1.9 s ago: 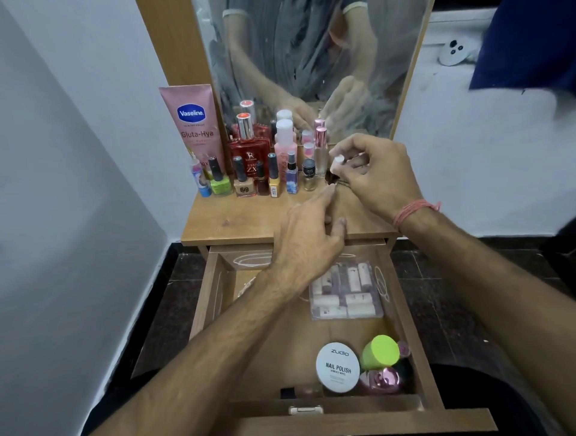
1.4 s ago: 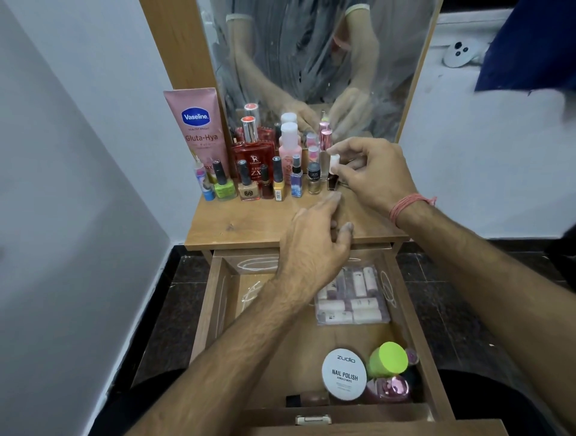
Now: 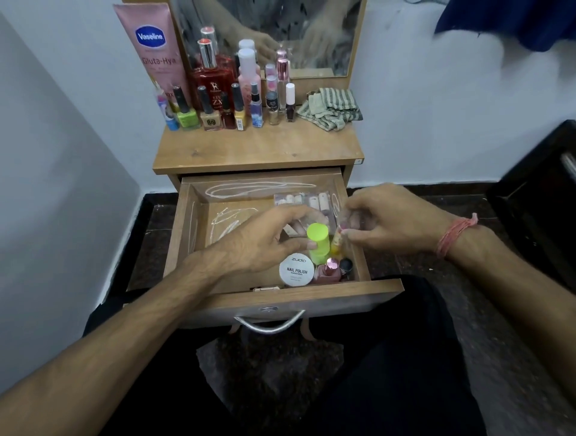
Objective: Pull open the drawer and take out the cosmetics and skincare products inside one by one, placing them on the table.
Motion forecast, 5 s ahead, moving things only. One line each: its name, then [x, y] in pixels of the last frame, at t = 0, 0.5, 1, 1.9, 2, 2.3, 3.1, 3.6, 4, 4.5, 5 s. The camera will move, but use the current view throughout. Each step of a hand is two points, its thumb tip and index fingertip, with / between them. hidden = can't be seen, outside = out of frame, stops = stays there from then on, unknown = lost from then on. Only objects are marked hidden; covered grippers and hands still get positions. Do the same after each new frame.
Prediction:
lime green bottle: [319, 243] [233, 159] [153, 107] [158, 119] stops
yellow lip balm with pink cap: [337, 239] [261, 152] [193, 124] [184, 122] [184, 121] stops
pink perfume bottle: [328, 271] [328, 271] [328, 271] [328, 271] [328, 271] [328, 271] [326, 267] [324, 263] [280, 191] [203, 121] [201, 115]
left hand: [314, 244]/[326, 224] [224, 158]/[221, 135] [145, 103]/[132, 81] [148, 107]/[142, 86] [149, 106]/[142, 85] [151, 111]/[138, 83] [316, 276]/[323, 260] [316, 279]/[320, 262] [277, 204]/[274, 185] [202, 133]/[191, 120] [198, 130]/[190, 123]
right hand: [344, 233]/[348, 231] [272, 145]/[272, 141] [193, 105]/[190, 101] [180, 113]/[165, 85] [179, 114]/[165, 82] [192, 127]/[181, 95] [314, 279]/[318, 261] [327, 274]/[324, 258] [281, 204]/[287, 181] [210, 133]/[213, 116] [212, 137]/[210, 118]

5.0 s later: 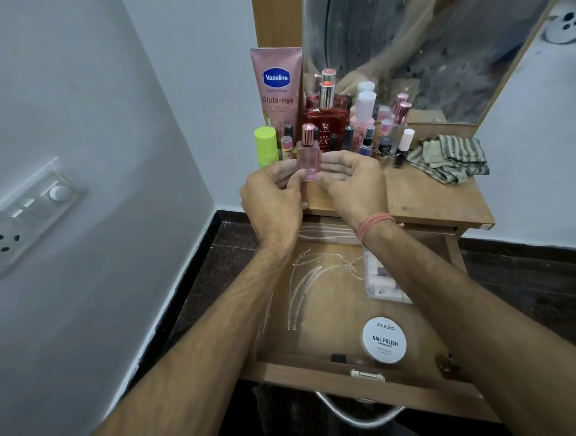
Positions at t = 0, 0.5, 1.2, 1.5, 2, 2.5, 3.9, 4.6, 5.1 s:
round white nail polish wipes jar: [384, 340] [384, 340] [397, 351] [391, 347] [288, 200] [267, 189] stops
nude nail polish with black cap: [347, 360] [347, 360] [347, 360] [347, 360] [347, 360] [347, 360] [361, 347] [321, 214] [304, 176]
glitter nail polish with wide black cap: [449, 365] [449, 365] hidden hidden hidden hidden [446, 335] [379, 205] [327, 176]
left hand: [303, 170]/[294, 162] [355, 320]/[350, 318] [392, 344]/[381, 333] [382, 338]/[375, 318] [275, 198]/[268, 195] [264, 198]/[254, 182] [365, 356]/[363, 337] [332, 219]/[321, 211] [314, 180]/[303, 170]
right hand: [316, 178]/[317, 159] [380, 320]/[380, 309] [386, 369]/[396, 332] [383, 361]/[389, 323] [294, 230]/[299, 197] [279, 220]/[277, 182] [430, 344]/[437, 322] [365, 211]/[380, 190] [319, 184]/[320, 156]

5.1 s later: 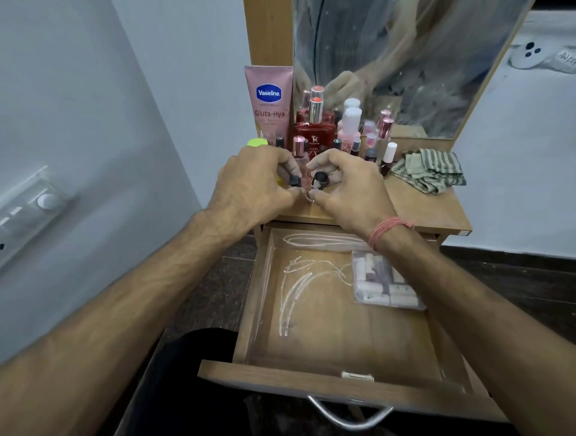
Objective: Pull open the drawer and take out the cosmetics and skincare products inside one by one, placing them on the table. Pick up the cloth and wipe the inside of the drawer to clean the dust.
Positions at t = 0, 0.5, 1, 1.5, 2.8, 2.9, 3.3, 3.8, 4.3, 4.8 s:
clear plastic box of false nails: [386, 282] [386, 282] [386, 282] [390, 282] [370, 200] stops
green striped cloth: [429, 169] [429, 169] [429, 169] [429, 169] [429, 169] [429, 169] [424, 164] [419, 277] [381, 281] [381, 264]
left hand: [304, 189]/[294, 179] [307, 191]/[293, 180] [331, 258]/[325, 250] [375, 282]/[367, 286] [362, 221]/[338, 222] [361, 227]/[334, 225] [323, 327]/[319, 308] [327, 330]/[322, 322] [331, 333]/[322, 324] [330, 334]/[321, 328]
right hand: [309, 193]/[311, 167] [311, 201]/[322, 173] [393, 314]/[395, 309] [392, 315]/[396, 292] [398, 227]/[397, 213] [420, 208]/[417, 195] [422, 177]/[428, 148] [433, 291]/[425, 264] [403, 284]/[398, 284] [410, 310]/[415, 319]

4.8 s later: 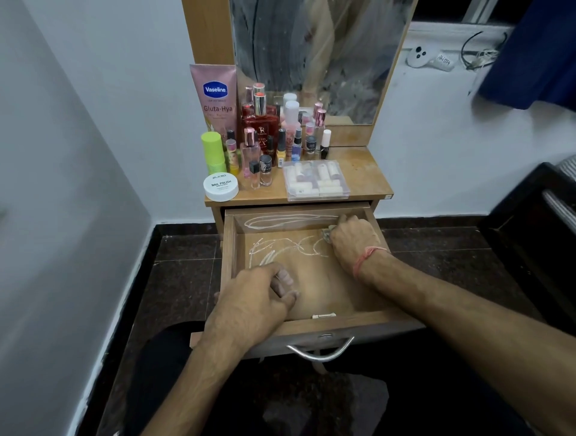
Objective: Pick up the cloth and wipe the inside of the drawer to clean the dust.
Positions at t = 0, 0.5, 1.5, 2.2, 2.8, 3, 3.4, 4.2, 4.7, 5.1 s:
green striped cloth: [331, 234] [333, 244] [315, 246] [295, 248] [284, 241] [275, 242] [257, 244] [251, 252] [259, 263] [254, 263]
left hand: [298, 291]/[290, 287] [301, 297]/[293, 291] [270, 290]/[257, 289] [271, 295]/[257, 295] [275, 293]/[258, 294] [267, 298]/[250, 301] stops
right hand: [358, 266]/[362, 272] [370, 278]/[371, 274] [330, 243]/[316, 234] [307, 255]/[292, 238] [302, 251]/[282, 241] unknown

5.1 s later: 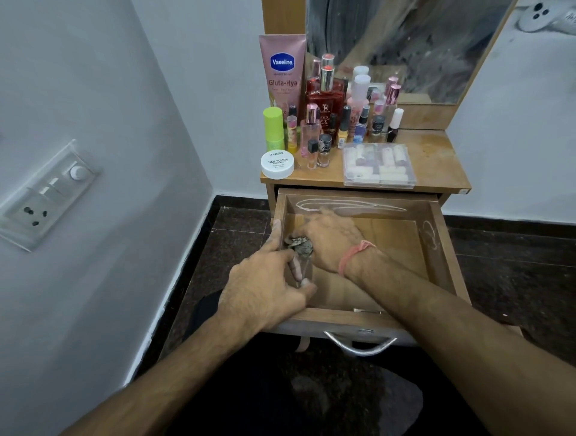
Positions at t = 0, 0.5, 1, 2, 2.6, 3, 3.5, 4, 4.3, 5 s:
green striped cloth: [301, 245] [306, 265] [307, 267] [308, 278] [310, 284] [307, 261] [309, 260] [314, 285] [311, 283] [310, 273]
left hand: [311, 283]/[295, 283] [308, 285]/[296, 283] [278, 276]/[282, 258] [279, 274]/[285, 268] stops
right hand: [311, 255]/[294, 238] [323, 276]/[307, 270] [309, 263]/[295, 256] [309, 293]/[294, 273] [309, 290]/[302, 281] [312, 258]/[305, 251] [314, 266]/[303, 251] [314, 295]/[306, 284] [320, 294]/[313, 284] [323, 277]/[310, 267]

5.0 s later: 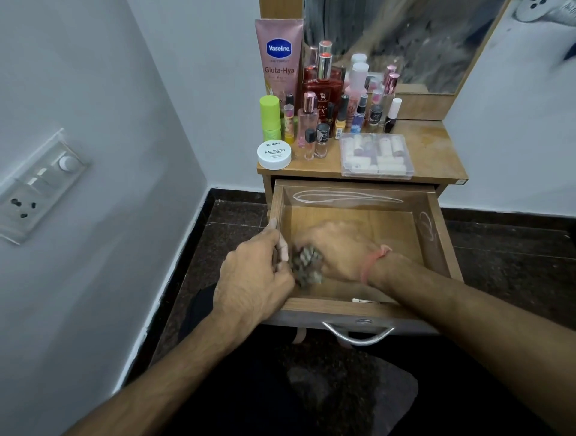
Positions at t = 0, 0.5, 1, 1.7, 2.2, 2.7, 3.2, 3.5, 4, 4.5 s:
green striped cloth: [307, 264] [323, 275] [334, 264] [354, 278] [355, 278] [394, 249] [415, 278] [412, 260] [431, 290] [440, 269]
left hand: [277, 266]/[283, 261] [276, 265]/[282, 260] [276, 265]/[282, 260] [275, 266]/[283, 260] [313, 260]/[316, 245] [387, 253]/[401, 235] [410, 287]/[423, 274] [402, 259]/[420, 244] [440, 293]/[426, 288] [441, 279]/[434, 273]
right hand: [320, 268]/[307, 258] [317, 278]/[313, 262] [336, 267]/[323, 250] [350, 281]/[359, 269] [381, 270]/[388, 285] [427, 274]/[431, 241] [462, 277]/[443, 246] [462, 276]/[442, 249] [472, 277]/[448, 248] [474, 277]/[452, 249]

